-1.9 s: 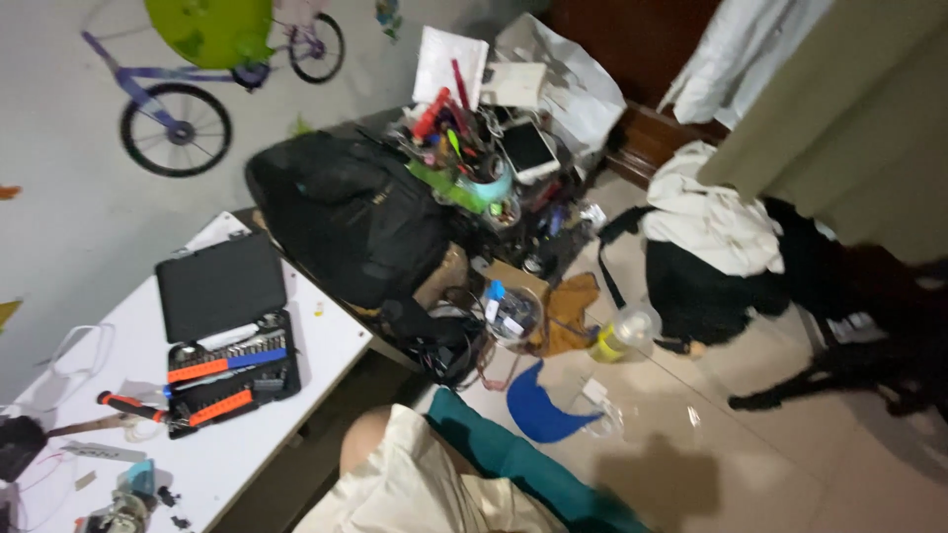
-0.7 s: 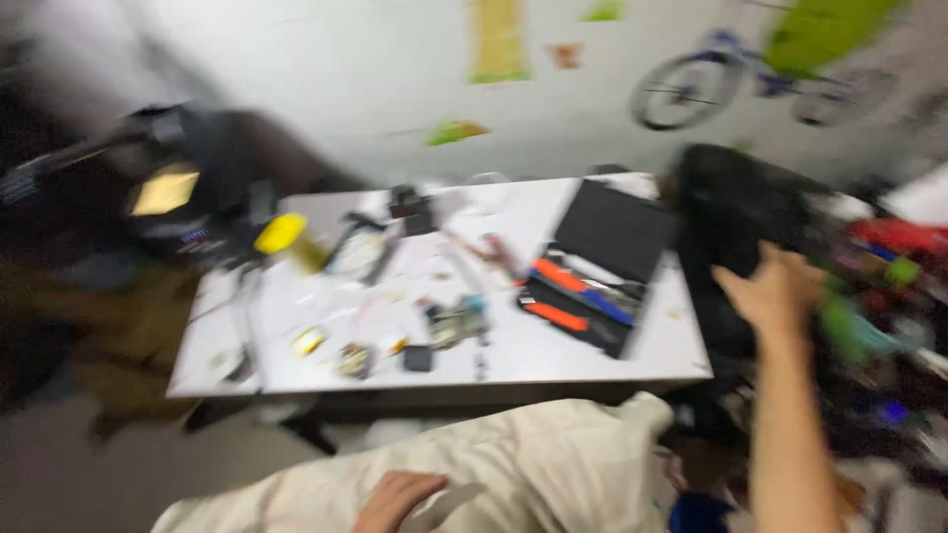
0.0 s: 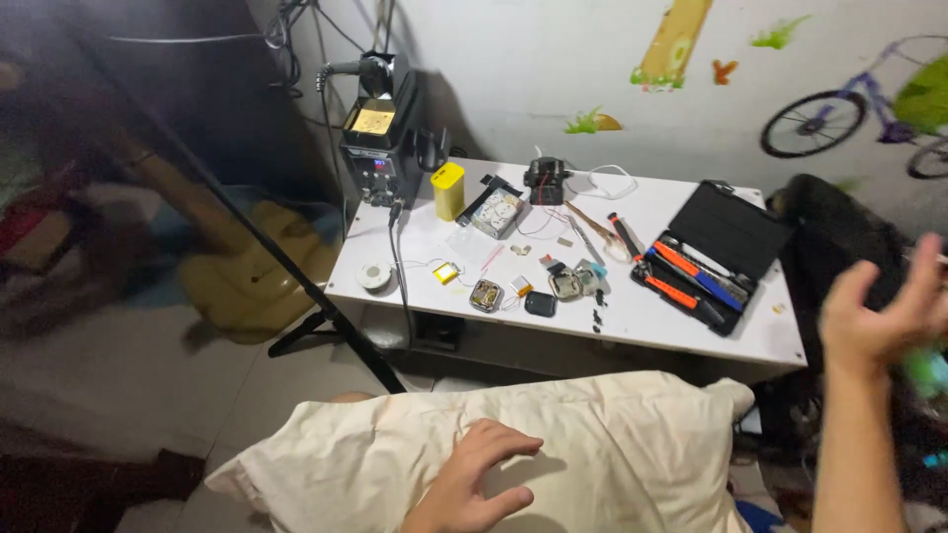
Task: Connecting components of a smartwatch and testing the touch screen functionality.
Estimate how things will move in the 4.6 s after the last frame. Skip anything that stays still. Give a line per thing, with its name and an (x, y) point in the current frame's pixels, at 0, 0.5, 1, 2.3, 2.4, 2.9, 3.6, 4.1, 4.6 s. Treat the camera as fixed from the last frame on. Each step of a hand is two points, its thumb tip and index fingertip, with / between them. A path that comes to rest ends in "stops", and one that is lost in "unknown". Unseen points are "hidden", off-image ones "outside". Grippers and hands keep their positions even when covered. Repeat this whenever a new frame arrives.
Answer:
left hand: (527, 499)/(537, 450) outside/(527, 496) outside outside outside outside (503, 520)/(516, 501) (497, 326)/(478, 291) (504, 311)/(483, 284)
right hand: (869, 268)/(924, 246) (913, 378)/(868, 440) (654, 271)/(665, 338) (493, 407)/(497, 407) (490, 407)/(494, 408) (473, 410)/(475, 413) (529, 356)/(515, 342) (533, 295)/(528, 287) (518, 302)/(519, 299)

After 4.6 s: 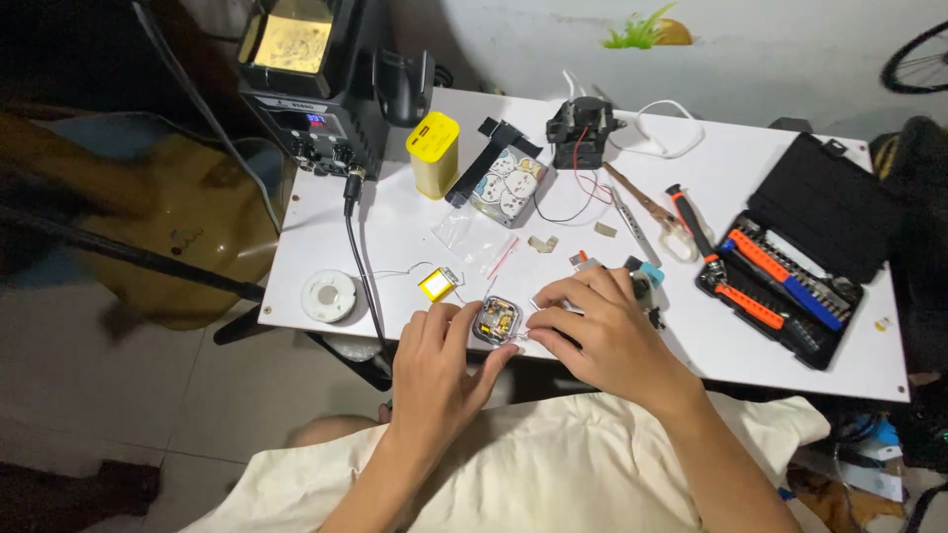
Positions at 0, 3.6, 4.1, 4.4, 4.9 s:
right hand: (532, 330)/(534, 325) outside outside outside outside

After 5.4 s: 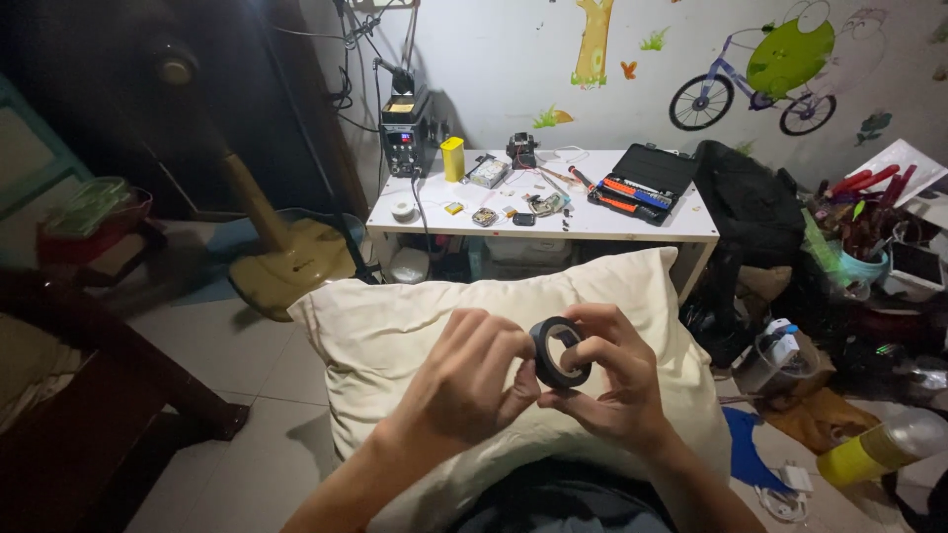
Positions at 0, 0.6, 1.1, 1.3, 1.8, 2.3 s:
roll of black electrical tape: (560, 352) (556, 355) (561, 377) (562, 376) (560, 361) (520, 265)
left hand: (528, 363)/(526, 356) (517, 354)/(524, 377) (517, 353)/(521, 380) (520, 354)/(523, 383) (549, 341)/(542, 347) (498, 248)/(500, 242)
right hand: (533, 404)/(563, 375) (553, 365)/(557, 360) (564, 392)/(566, 364) (559, 391)/(561, 370) (552, 376)/(532, 310) (519, 277)/(509, 255)

